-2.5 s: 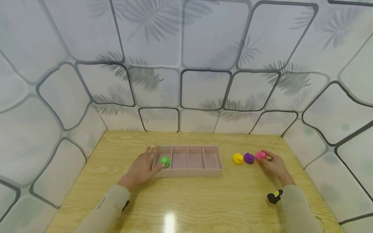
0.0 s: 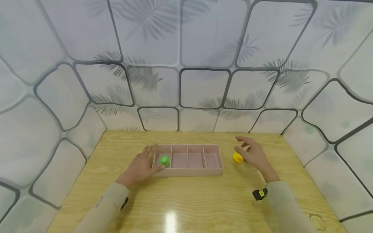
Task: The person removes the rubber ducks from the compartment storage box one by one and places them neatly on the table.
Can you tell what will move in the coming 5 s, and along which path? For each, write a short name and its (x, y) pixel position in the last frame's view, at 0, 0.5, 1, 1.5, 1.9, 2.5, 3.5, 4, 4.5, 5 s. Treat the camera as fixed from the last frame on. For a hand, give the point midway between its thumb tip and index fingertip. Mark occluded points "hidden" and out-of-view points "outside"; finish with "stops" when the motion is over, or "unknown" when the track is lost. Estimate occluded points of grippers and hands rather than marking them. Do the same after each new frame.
right hand: (235, 142) (206, 147) (190, 148) (181, 150) (176, 152) (172, 153) (166, 155) (163, 157) (161, 161) (162, 162)

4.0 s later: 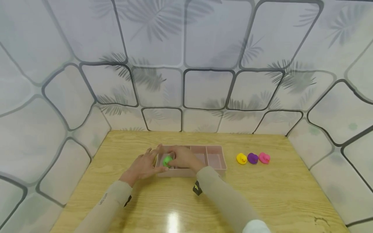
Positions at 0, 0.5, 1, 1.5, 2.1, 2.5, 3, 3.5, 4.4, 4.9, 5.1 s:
green rubber duck: (167, 161) (167, 161) (167, 161) (167, 160) (166, 159) (167, 156) (168, 152) (176, 148) (194, 145) (205, 143) (211, 142)
right hand: (167, 158) (164, 161) (165, 162) (164, 163) (163, 162) (164, 157) (167, 152) (174, 150) (191, 146) (203, 143) (210, 142)

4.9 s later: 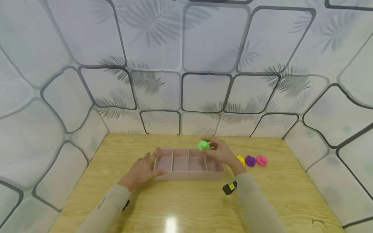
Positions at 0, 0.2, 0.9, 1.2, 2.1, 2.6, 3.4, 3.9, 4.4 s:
green rubber duck: (203, 145) (209, 144) (229, 144) (238, 144) (260, 148) (269, 151) (274, 155) (273, 159) (272, 159)
right hand: (202, 145) (208, 144) (227, 143) (236, 143) (258, 146) (267, 150) (274, 155) (273, 158) (272, 158)

